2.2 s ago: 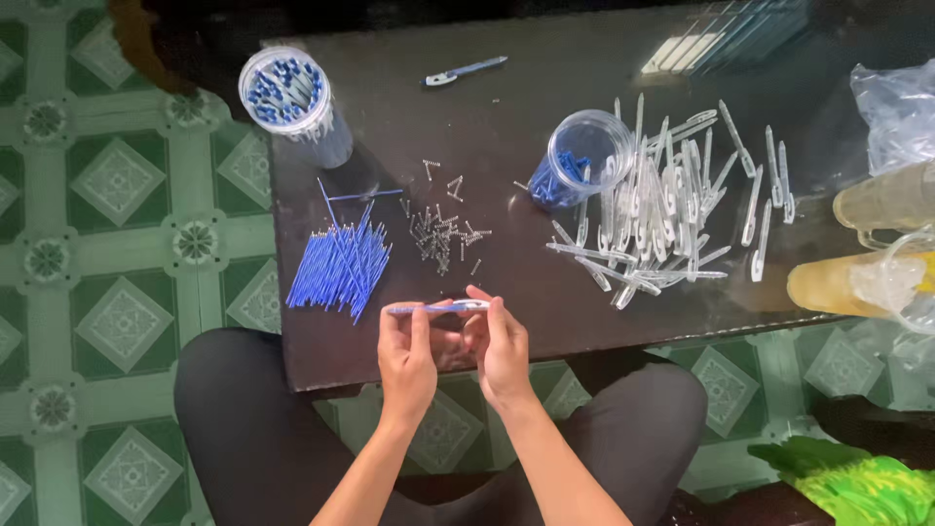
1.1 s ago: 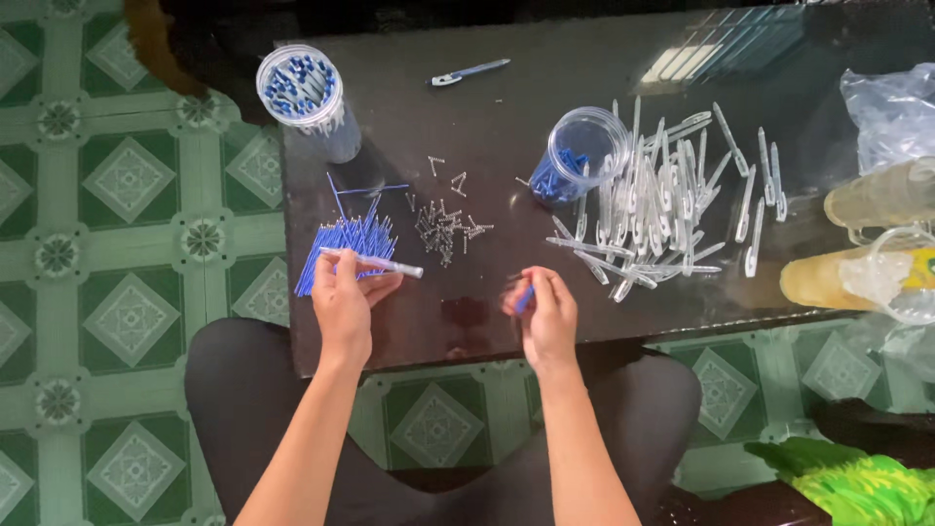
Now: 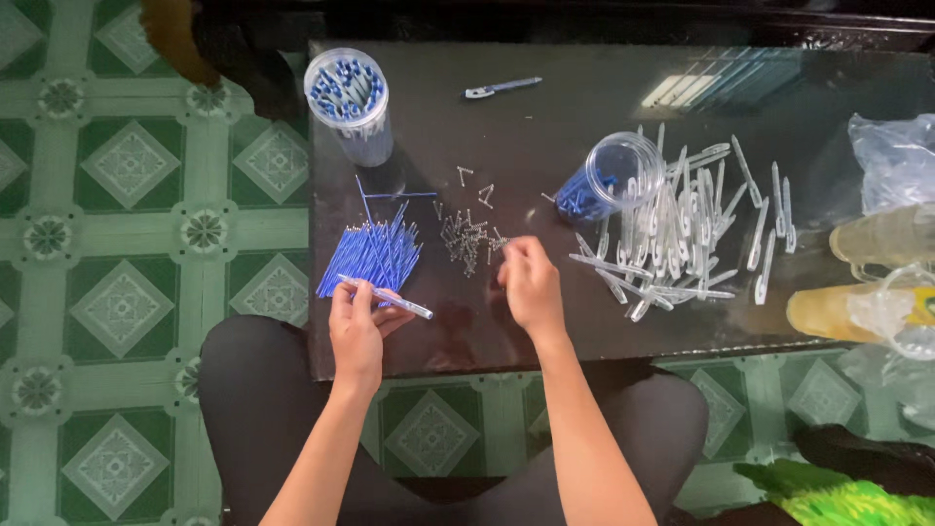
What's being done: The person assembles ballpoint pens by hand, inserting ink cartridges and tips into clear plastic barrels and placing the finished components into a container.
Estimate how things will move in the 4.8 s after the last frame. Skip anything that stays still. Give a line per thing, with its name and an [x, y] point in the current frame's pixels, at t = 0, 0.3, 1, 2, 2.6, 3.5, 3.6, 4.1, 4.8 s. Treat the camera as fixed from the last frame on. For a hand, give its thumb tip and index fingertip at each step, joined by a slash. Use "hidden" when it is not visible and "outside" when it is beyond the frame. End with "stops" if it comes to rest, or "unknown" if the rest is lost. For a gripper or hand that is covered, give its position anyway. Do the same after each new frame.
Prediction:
clear pen barrel: [386, 297] [400, 299] [468, 233] hidden hidden hidden hidden hidden hidden
clear pen barrel: [501, 88] [501, 88] [501, 88] [501, 88] [501, 88] [501, 88] [501, 88] [514, 61] [419, 288]
blue ink refill: hidden hidden hidden [464, 238] [403, 273] [425, 257] stops
left hand: [361, 285]/[369, 290] [372, 287]/[380, 285] [465, 222]/[470, 205] [398, 294]/[406, 298] [355, 293]/[381, 274] [459, 184]/[460, 179] [472, 136]/[474, 129] [501, 84]/[502, 76] [440, 295]/[429, 284]
right hand: [511, 251]/[502, 260] [621, 231]/[595, 238] [503, 274]/[491, 262] [476, 241]/[473, 238] [395, 304]/[392, 285] [670, 249]/[681, 245] [672, 245]/[693, 238] [640, 241]/[634, 244] [469, 304]/[460, 335]

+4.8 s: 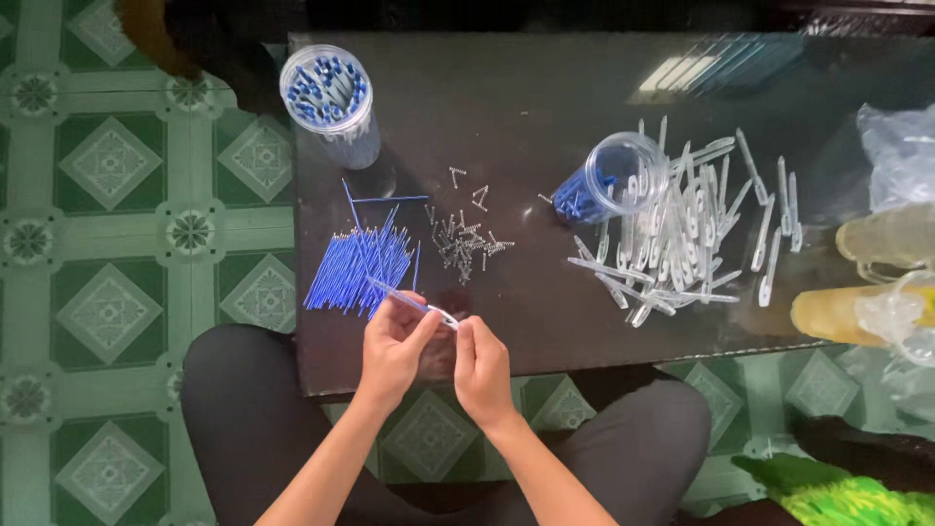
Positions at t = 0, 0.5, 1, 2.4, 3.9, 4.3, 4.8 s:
clear pen barrel: [413, 302] [412, 294] [378, 283] [452, 249] [502, 343] [581, 348] hidden
blue ink refill: hidden hidden [465, 317] [503, 332] [415, 277] stops
left hand: [436, 312]/[424, 300] [432, 294]/[421, 292] [390, 284]/[380, 279] [468, 276]/[448, 265] [466, 368]/[485, 362] [431, 288]/[445, 274] [321, 112]/[315, 113]
right hand: [467, 322]/[458, 354] [465, 316]/[459, 322] [481, 326]/[478, 317] [507, 359]/[501, 360] [524, 341]/[512, 334] [604, 296]/[609, 304] [673, 258]/[680, 251]

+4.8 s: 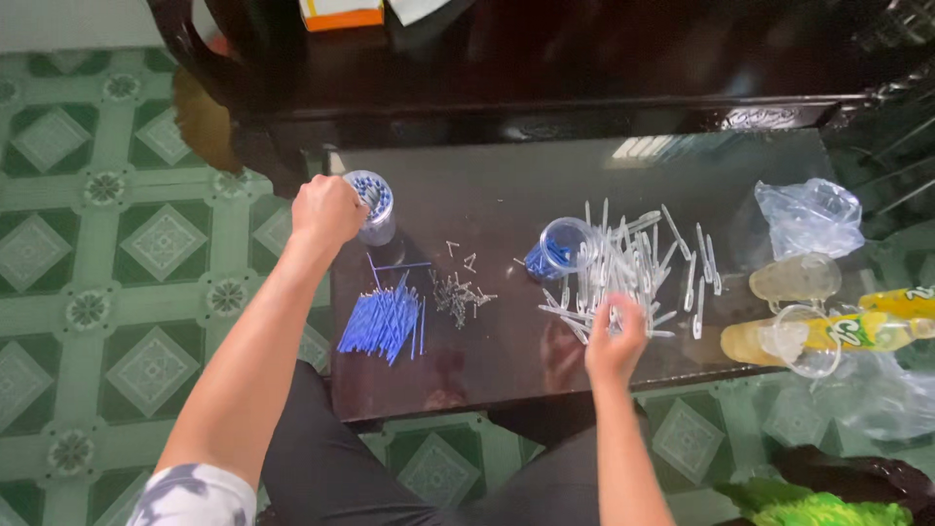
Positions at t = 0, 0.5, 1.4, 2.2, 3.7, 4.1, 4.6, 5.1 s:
clear pen barrel: hidden [330, 189] [436, 369] [422, 364] [413, 328] [420, 330] [419, 310] [400, 270]
left hand: [358, 211]/[354, 211] [299, 180]/[307, 186] [433, 355]/[442, 356] [419, 353]/[423, 364] [403, 313]/[410, 328] [417, 314]/[421, 326] [417, 295]/[421, 305] [414, 286]/[423, 290]
right hand: [604, 302]/[608, 297] [515, 419]/[510, 416] [454, 375]/[429, 372] [461, 388]/[459, 411] [463, 362]/[459, 354] [456, 356]/[452, 360] [461, 372]/[460, 358] [467, 378]/[459, 367]

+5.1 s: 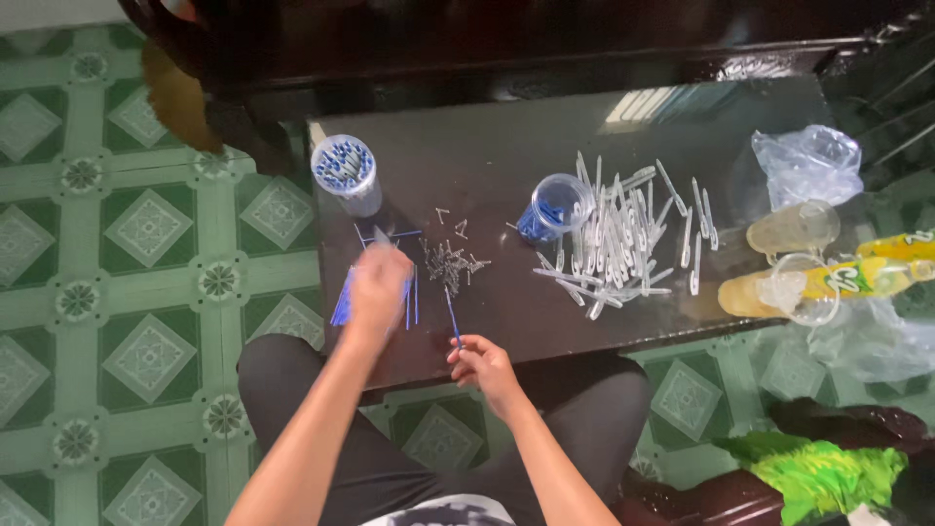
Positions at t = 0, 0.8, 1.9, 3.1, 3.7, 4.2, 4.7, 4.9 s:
clear pen barrel: [383, 243] [413, 280] [423, 348] hidden hidden hidden hidden hidden
clear pen barrel: hidden hidden hidden hidden hidden [395, 292] [437, 374] [423, 362]
blue ink refill: [453, 319] [451, 350] [405, 311] hidden hidden hidden hidden hidden
left hand: [398, 258]/[408, 262] [438, 288]/[440, 288] [414, 336]/[428, 329] [368, 214]/[368, 216] [330, 174]/[330, 178] [391, 326]/[386, 333] [428, 362]/[434, 355] [409, 347]/[417, 347]
right hand: [460, 350]/[452, 339] [451, 366]/[443, 355] [448, 342]/[444, 334] [493, 318]/[495, 313] [493, 323]/[497, 316] [484, 326]/[483, 325] [456, 392]/[444, 382] [458, 387]/[450, 408]

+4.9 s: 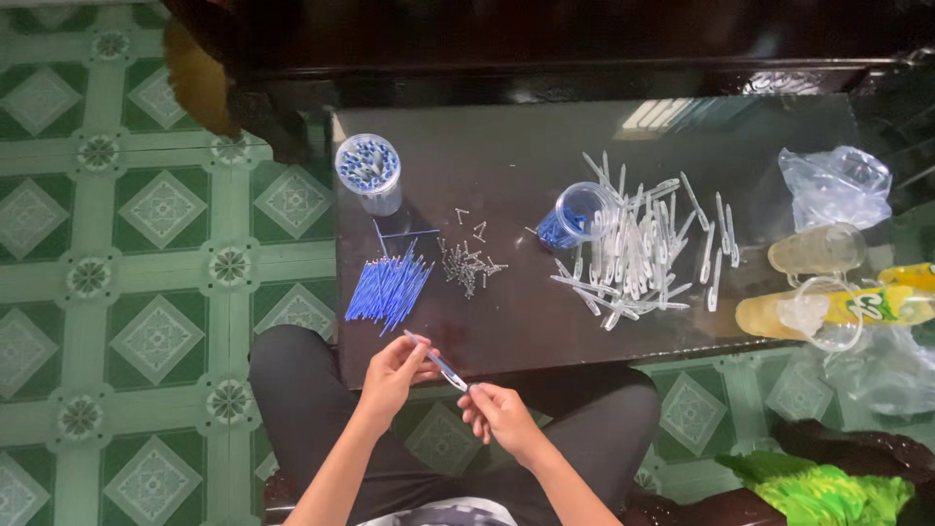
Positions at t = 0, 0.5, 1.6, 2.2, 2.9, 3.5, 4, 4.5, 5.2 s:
clear pen barrel: [437, 361] [432, 333] [415, 329] [370, 305] [414, 341] [359, 264] [443, 301] [384, 358] [619, 314]
blue ink refill: hidden [464, 352] [451, 351] [412, 322] [442, 360] [469, 350] [462, 371] hidden hidden
left hand: [424, 346]/[432, 346] [405, 309]/[410, 313] [397, 307]/[399, 321] [343, 282]/[354, 293] [393, 316]/[397, 329] [359, 266]/[374, 270] [464, 298]/[463, 308] [373, 341]/[398, 336] [387, 231]/[386, 227]
right hand: [471, 388]/[461, 409] [475, 364]/[469, 365] [462, 360]/[464, 364] [489, 355]/[487, 348] [450, 364]/[443, 357] [475, 374]/[465, 371] [464, 402]/[455, 405] [428, 331]/[425, 323] [632, 292]/[632, 286]

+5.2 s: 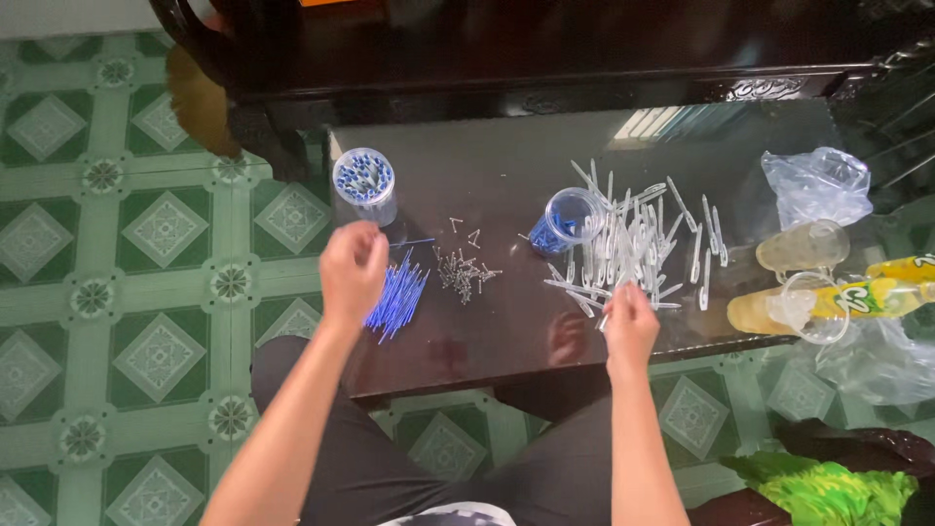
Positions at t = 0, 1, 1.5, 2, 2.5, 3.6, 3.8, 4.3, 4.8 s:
clear pen barrel: hidden [427, 247] [453, 375] [448, 354] [419, 324] [397, 303] [412, 266] [380, 293] [361, 339]
blue ink refill: hidden hidden hidden hidden [457, 359] [472, 333] [481, 332] [463, 320] [435, 313]
left hand: [381, 237]/[380, 233] [383, 247]/[381, 246] [451, 354]/[450, 342] [432, 319]/[439, 323] [394, 295]/[400, 302] [359, 287]/[357, 282] [387, 250]/[380, 241] [362, 260]/[368, 261] [383, 324]/[385, 330]
right hand: [620, 291]/[621, 286] [481, 367]/[470, 365] [450, 374]/[441, 376] [466, 383]/[464, 406] [470, 378]/[463, 382] [488, 373]/[475, 373] [493, 371]/[482, 371] [479, 362]/[467, 362] [472, 390]/[461, 401]

